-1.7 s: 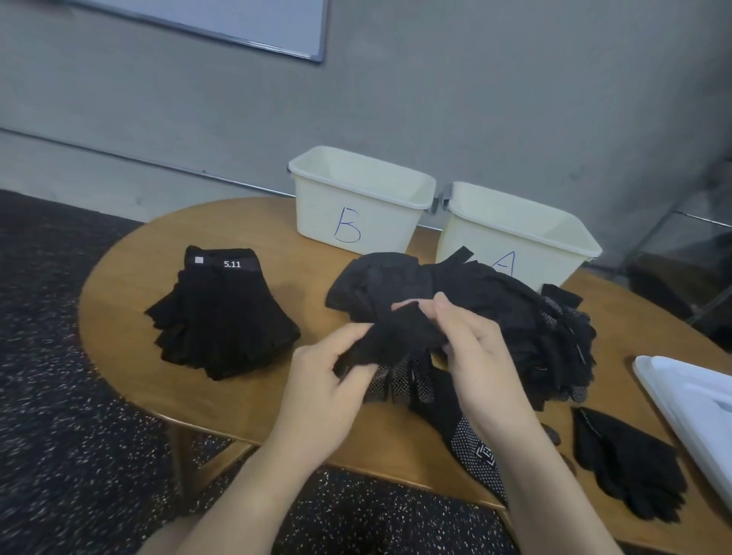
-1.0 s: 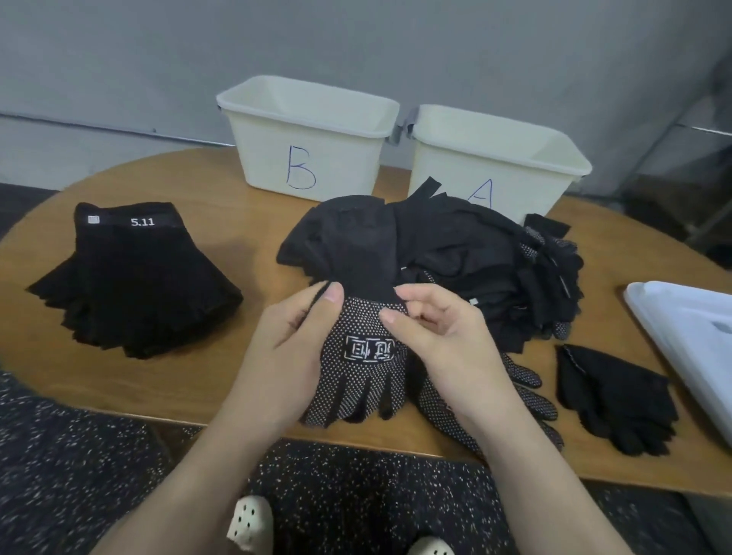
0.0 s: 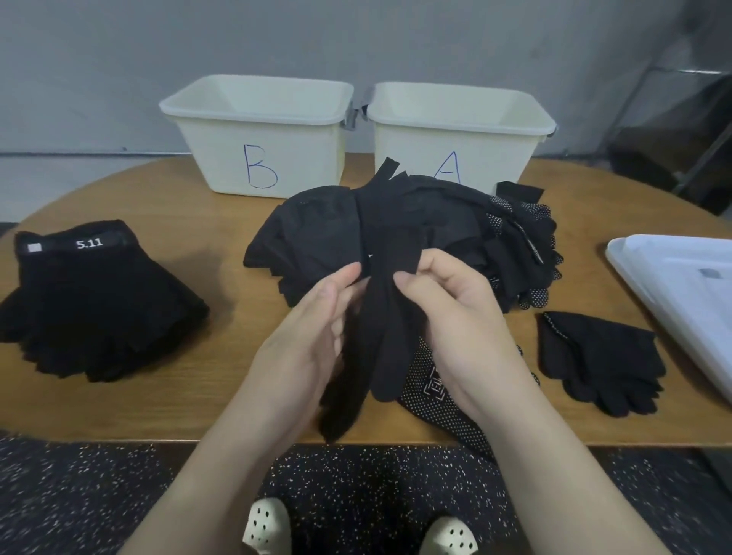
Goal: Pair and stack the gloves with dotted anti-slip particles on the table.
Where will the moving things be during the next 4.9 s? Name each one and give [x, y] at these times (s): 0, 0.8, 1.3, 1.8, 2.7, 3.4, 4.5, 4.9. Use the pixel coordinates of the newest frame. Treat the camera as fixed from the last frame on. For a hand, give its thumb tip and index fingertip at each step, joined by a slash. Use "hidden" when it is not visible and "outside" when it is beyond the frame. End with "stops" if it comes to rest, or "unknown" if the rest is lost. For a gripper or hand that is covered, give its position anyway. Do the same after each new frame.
black dotted full-finger glove: [375, 332] [359, 374] [386, 430] [429, 372] [446, 374] [361, 354] [378, 373] [379, 370]
left hand: [345, 283]/[382, 268] [345, 321]/[355, 303] [342, 362]/[345, 372] [371, 306]/[378, 319] [376, 314]/[371, 307] [328, 322]/[328, 304] [329, 335]/[319, 331] [345, 339]/[326, 338]
right hand: [395, 274]/[382, 282] [384, 353]/[375, 348] [407, 429]/[401, 420] [464, 365]/[446, 357] [481, 343]/[497, 338] [364, 358]/[370, 328] [413, 377]/[425, 316] [404, 369]/[408, 321]

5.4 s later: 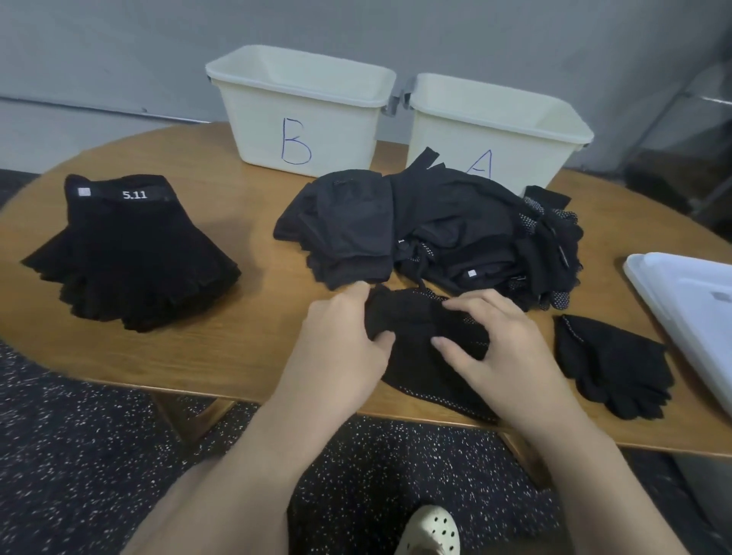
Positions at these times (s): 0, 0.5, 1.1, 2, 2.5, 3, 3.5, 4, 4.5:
black dotted full-finger glove: [421, 349] [457, 334] [462, 345] [441, 344] [472, 345] [552, 363] [683, 398] [669, 371] [624, 365]
left hand: [391, 324]/[380, 302] [441, 324]/[450, 285] [477, 380]/[464, 337] [431, 325]/[410, 312] [458, 341]/[450, 329] [532, 370]/[545, 349] [634, 380]/[635, 353] [636, 325]/[627, 315] [592, 321]/[579, 311]
right hand: [434, 344]/[438, 309] [498, 331]/[492, 319] [494, 331]/[488, 322] [456, 349]/[453, 340] [480, 327]/[483, 297] [548, 376]/[558, 359] [718, 387]/[712, 384] [705, 355]/[691, 355] [657, 348]/[655, 358]

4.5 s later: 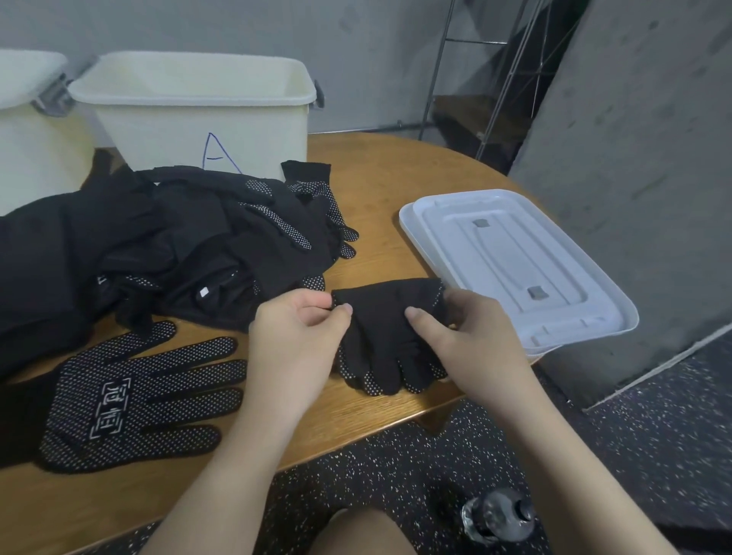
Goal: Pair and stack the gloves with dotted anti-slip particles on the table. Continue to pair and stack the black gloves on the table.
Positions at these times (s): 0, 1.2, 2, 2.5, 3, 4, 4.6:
black dotted full-finger glove: [387, 334] [365, 337] [392, 335] stops
black dotted full-finger glove: [112, 406] [112, 406] outside outside outside outside outside
black 5.11 fingerless glove: hidden hidden hidden hidden outside [20, 320] [12, 346]
black 5.11 fingerless glove: [40, 286] [40, 286] [40, 286] [17, 281] outside [111, 301] [109, 373]
left hand: [346, 299]/[336, 291] [303, 380]/[317, 316] outside outside outside [66, 374]/[56, 389] [64, 379]/[66, 346]
right hand: [409, 304]/[414, 314] [368, 328]/[371, 281] [11, 325]/[27, 296] [2, 324]/[25, 312] outside [149, 293]/[145, 269] [102, 360]/[69, 308]

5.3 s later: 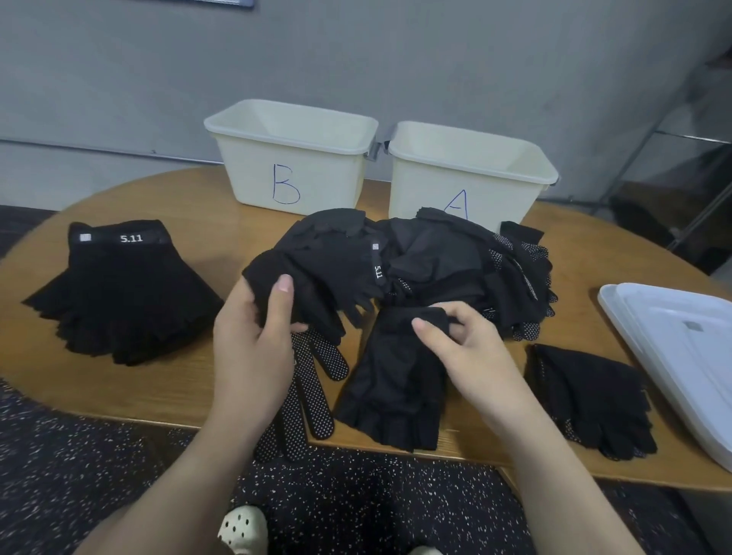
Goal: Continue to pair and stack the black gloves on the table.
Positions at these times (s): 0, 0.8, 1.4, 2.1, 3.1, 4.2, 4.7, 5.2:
black 5.11 fingerless glove: [397, 378] [402, 428] [402, 428] [402, 428] hidden hidden hidden hidden
black 5.11 fingerless glove: [300, 298] [305, 314] [383, 339] [387, 347] [406, 361] [407, 383] [402, 389] [416, 362]
left hand: [279, 279]/[293, 267] [284, 279]/[296, 267] [359, 329]/[370, 307] [352, 326]/[369, 334] [389, 314]/[406, 315] [385, 343]/[371, 330] [389, 344]/[370, 338] [404, 314]/[398, 315]
right hand: [415, 322]/[420, 315] [476, 303]/[469, 308] [410, 313]/[404, 322] [425, 325]/[435, 319] [439, 316]/[423, 317] [421, 356]/[443, 362] [419, 364]/[440, 368] [444, 338]/[450, 321]

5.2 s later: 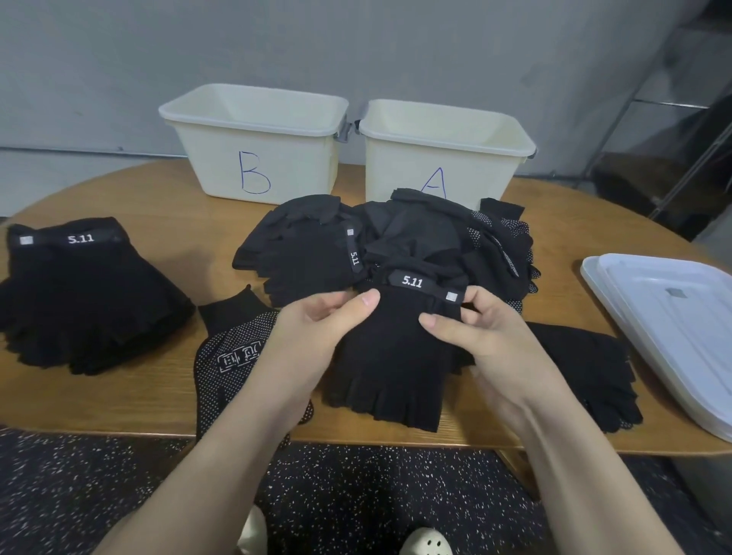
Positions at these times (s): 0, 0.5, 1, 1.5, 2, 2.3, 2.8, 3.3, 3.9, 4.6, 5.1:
black 5.11 fingerless glove: hidden hidden hidden [382, 265] [342, 316] [214, 335] [34, 274] [65, 289] [54, 282] [50, 312] [85, 284]
black 5.11 fingerless glove: [395, 349] [378, 367] [370, 354] [364, 271] hidden hidden hidden hidden hidden hidden hidden
left hand: [378, 299]/[375, 301] [369, 287]/[383, 326] [342, 284]/[362, 301] [368, 294]/[380, 250] [319, 312]/[268, 235] [190, 290]/[187, 273] outside [10, 292]/[12, 310] [6, 287]/[12, 295] outside/[21, 318] outside
right hand: [422, 322]/[428, 304] [397, 342]/[398, 304] [388, 315]/[404, 282] [363, 279]/[370, 233] [365, 259]/[355, 231] [258, 239]/[245, 230] [66, 181]/[76, 203] [68, 220]/[81, 230] [47, 218]/[75, 183] [26, 287]/[16, 252] [110, 214]/[109, 153]

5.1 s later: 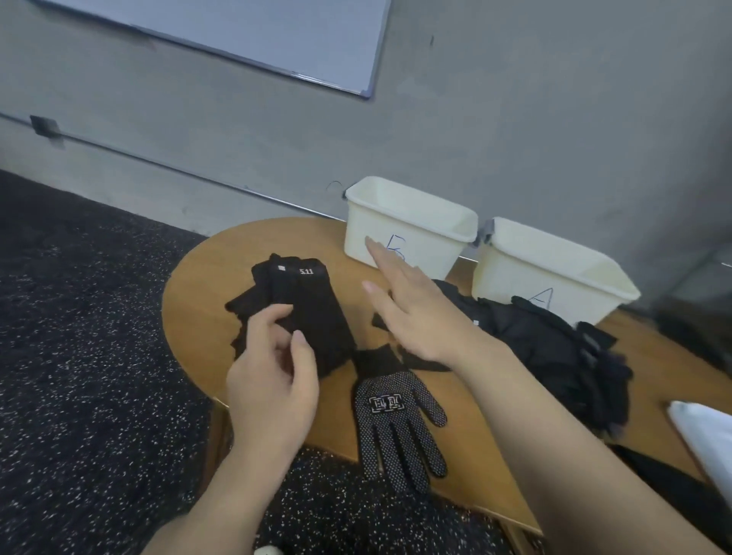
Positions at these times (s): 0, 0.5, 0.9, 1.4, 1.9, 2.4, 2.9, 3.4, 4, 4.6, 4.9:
black dotted full-finger glove: [387, 405] [387, 405] [387, 405] [387, 405] [387, 405] [387, 405] [354, 417] [370, 435] stops
black 5.11 fingerless glove: [442, 334] [442, 334] [442, 334] [442, 340] [454, 345] [469, 334] [486, 354] [504, 412] [490, 446] [500, 447] [500, 444]
left hand: [297, 333]/[292, 308] [444, 399]/[428, 353] [444, 396]/[432, 351] [435, 405]/[430, 361] [430, 405]/[426, 369] [464, 390]/[450, 331] [451, 338]/[459, 374] [477, 364]/[482, 361] [483, 404]/[461, 366] [493, 443]/[485, 396] [491, 444]/[486, 396]
right hand: [367, 282]/[368, 239] [460, 356]/[467, 327] [453, 352]/[472, 319] [465, 351]/[469, 336] [464, 368]/[472, 338] [475, 344]/[484, 318] [482, 370]/[496, 328] [507, 368]/[497, 385] [485, 401]/[499, 409] [496, 406]/[509, 412] [494, 433]/[492, 406]

